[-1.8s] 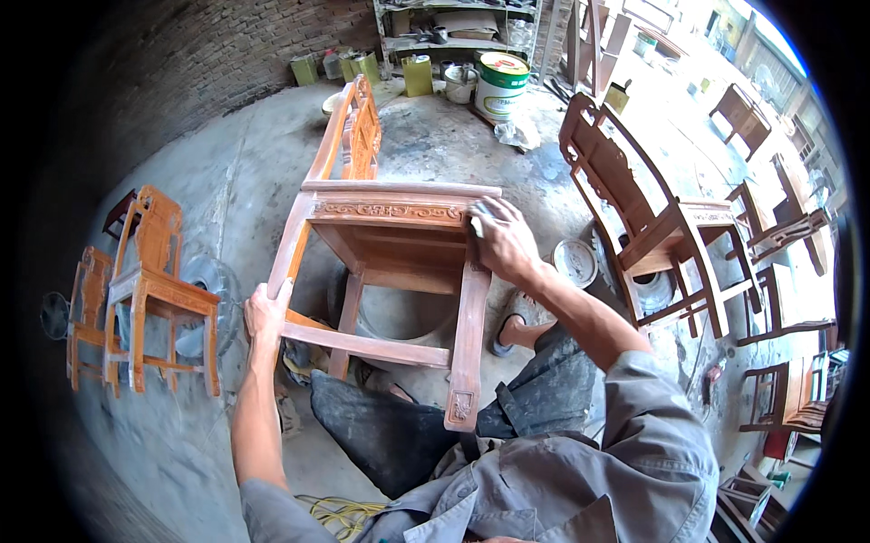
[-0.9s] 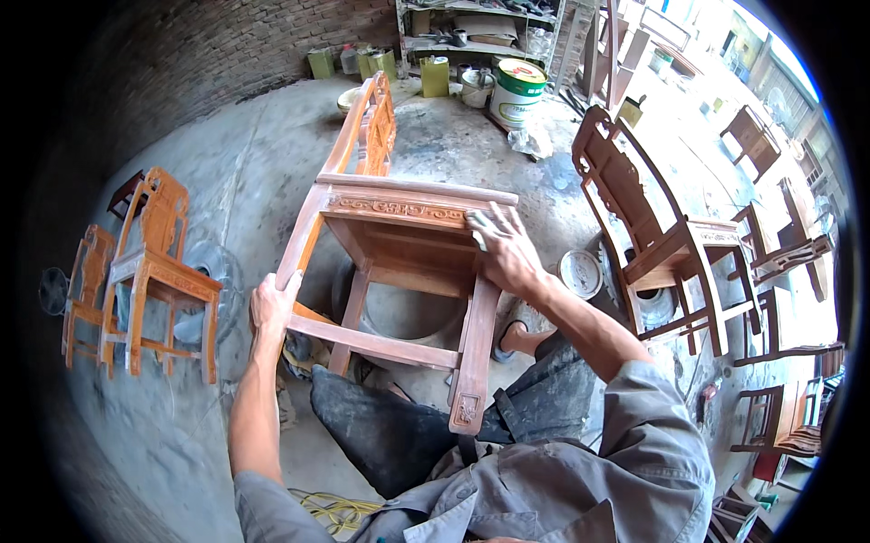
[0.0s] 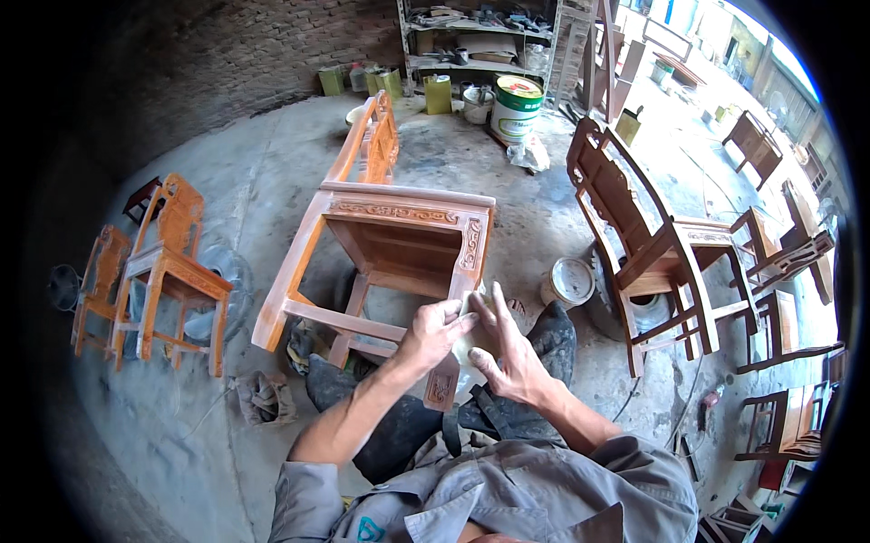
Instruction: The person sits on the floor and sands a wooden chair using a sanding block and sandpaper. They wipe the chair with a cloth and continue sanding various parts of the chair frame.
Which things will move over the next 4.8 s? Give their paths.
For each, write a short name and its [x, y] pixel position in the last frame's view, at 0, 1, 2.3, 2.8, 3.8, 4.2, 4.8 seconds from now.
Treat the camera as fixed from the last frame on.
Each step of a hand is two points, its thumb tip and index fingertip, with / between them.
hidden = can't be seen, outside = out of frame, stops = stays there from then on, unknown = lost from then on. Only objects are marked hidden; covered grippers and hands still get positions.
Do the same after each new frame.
folded pale sandpaper: [469, 333] [484, 326] [313, 203] [315, 207] [382, 234] [363, 236] [351, 213]
left hand: [476, 317]/[479, 310] [485, 340]/[498, 294] [317, 209]/[324, 197] [316, 225]/[317, 204] [388, 237]/[384, 216] [368, 234]/[371, 216] [360, 223]/[363, 207]
right hand: [471, 350]/[501, 284] [492, 316]/[491, 336] [548, 323]/[545, 318] stops

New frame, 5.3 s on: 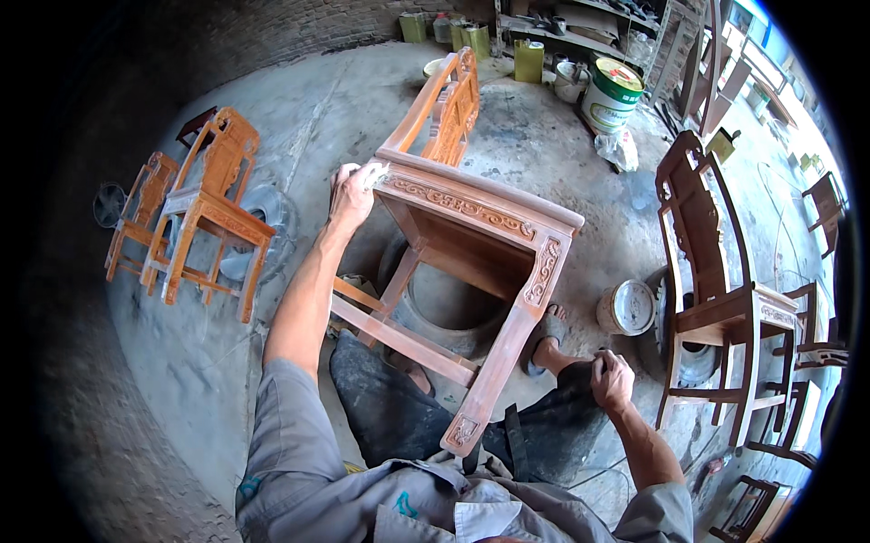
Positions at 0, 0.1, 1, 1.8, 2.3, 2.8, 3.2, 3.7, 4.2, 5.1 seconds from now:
folded pale sandpaper: [372, 174] [415, 186] [396, 178] [414, 187] [487, 224] [497, 231] [506, 234] [524, 253] [523, 275] [485, 373]
left hand: [374, 179]/[386, 167] [413, 192]/[429, 179] [399, 186]/[409, 171] [414, 194]/[427, 176] [486, 225]/[500, 217] [496, 230]/[510, 223] [512, 235]/[520, 227] [530, 262]/[538, 252] [520, 284]/[535, 272] [470, 366]/[438, 321]
right hand: [599, 359]/[598, 357] [600, 359]/[600, 358] [600, 360]/[600, 358] [599, 361]/[599, 360] [594, 359]/[595, 358] [593, 358]/[594, 357] [593, 358]/[595, 359] [593, 360]/[594, 358] [592, 358]/[593, 358] [509, 376]/[513, 330]

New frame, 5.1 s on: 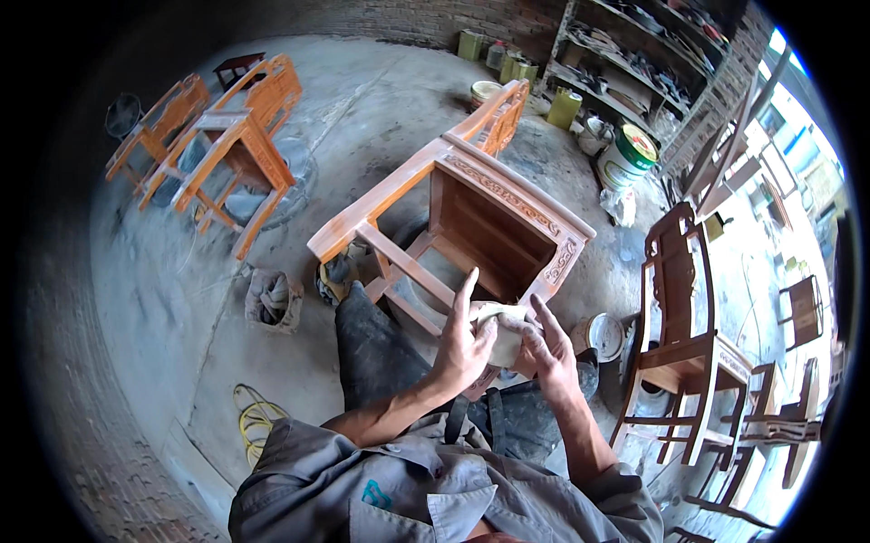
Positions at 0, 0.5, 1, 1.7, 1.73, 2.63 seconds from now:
folded pale sandpaper: [503, 330] [486, 350] [526, 310] [560, 237] [558, 236] [546, 219]
left hand: [489, 323]/[474, 275] [473, 344]/[480, 339] [473, 269]/[475, 267] [392, 212]/[371, 194] stops
right hand: [529, 331]/[531, 300] [502, 339]/[485, 327] [524, 325]/[520, 289] [561, 255]/[550, 233] [559, 253]/[550, 231] [550, 239]/[539, 217]

